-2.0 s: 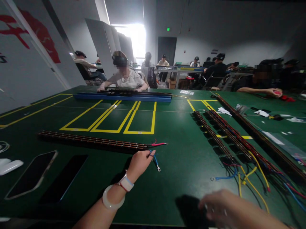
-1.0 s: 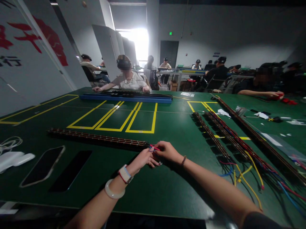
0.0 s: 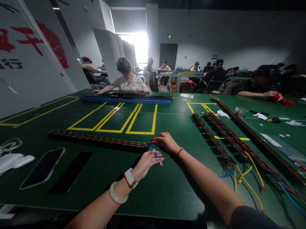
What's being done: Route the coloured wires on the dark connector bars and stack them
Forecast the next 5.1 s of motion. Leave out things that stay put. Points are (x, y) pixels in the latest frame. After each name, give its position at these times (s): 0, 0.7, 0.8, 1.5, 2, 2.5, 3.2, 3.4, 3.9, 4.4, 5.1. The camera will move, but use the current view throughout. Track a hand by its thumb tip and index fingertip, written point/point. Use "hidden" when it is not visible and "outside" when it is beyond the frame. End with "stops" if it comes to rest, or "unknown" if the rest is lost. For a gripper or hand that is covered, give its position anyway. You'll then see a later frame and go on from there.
left hand: (156, 150)/(159, 153) (155, 148)/(153, 156) (156, 147)/(155, 155) (153, 146)/(152, 156) (154, 147)/(152, 157) (157, 148)/(159, 152) (158, 147)/(161, 151) (158, 148)/(161, 151) (157, 147)/(160, 150) (155, 149)/(154, 154) (155, 147)/(155, 153)
right hand: (156, 142)/(154, 140) (162, 143)/(160, 139) (162, 143)/(161, 140) (158, 152)/(155, 150) (159, 152)/(154, 143) (159, 150)/(159, 148) (159, 145)/(157, 145) (160, 142)/(156, 141) (160, 144)/(157, 140) (160, 144)/(158, 141) (155, 156)/(158, 148)

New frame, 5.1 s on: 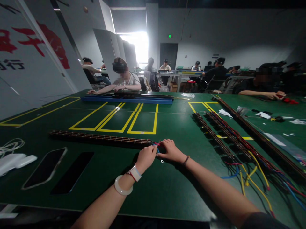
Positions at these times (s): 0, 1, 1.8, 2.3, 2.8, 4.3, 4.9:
dark connector bar with red and blue wires: (101, 139) (100, 140) (101, 139) (102, 138) (101, 139) (137, 119) (145, 115)
left hand: (156, 146)/(157, 152) (159, 146)/(162, 151) (158, 147)/(161, 151) (156, 149)/(152, 152) (155, 152)/(151, 158) (144, 140)/(142, 148) (146, 140)/(144, 148)
right hand: (157, 156)/(160, 147) (160, 147)/(159, 146) (162, 142)/(159, 138) (163, 143)/(159, 139) (163, 142)/(159, 138) (172, 118)/(174, 116) (190, 118)/(188, 114)

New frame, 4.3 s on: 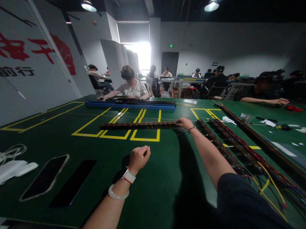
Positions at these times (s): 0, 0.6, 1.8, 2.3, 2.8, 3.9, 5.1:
dark connector bar with red and blue wires: (141, 126) (149, 122) stops
dark connector bar with yellow, blue and red wires: (218, 144) hidden (217, 126) (146, 143) hidden (126, 152) (124, 152)
left hand: (149, 148)/(147, 157) (151, 149)/(148, 157) (156, 153)/(154, 160) (157, 159)/(156, 165) (155, 158)/(154, 165) (168, 166)/(169, 169) (167, 158)/(168, 166)
right hand: (176, 125)/(177, 123) (194, 125)/(192, 121) (218, 135)/(221, 138) (153, 148)/(155, 147) unknown

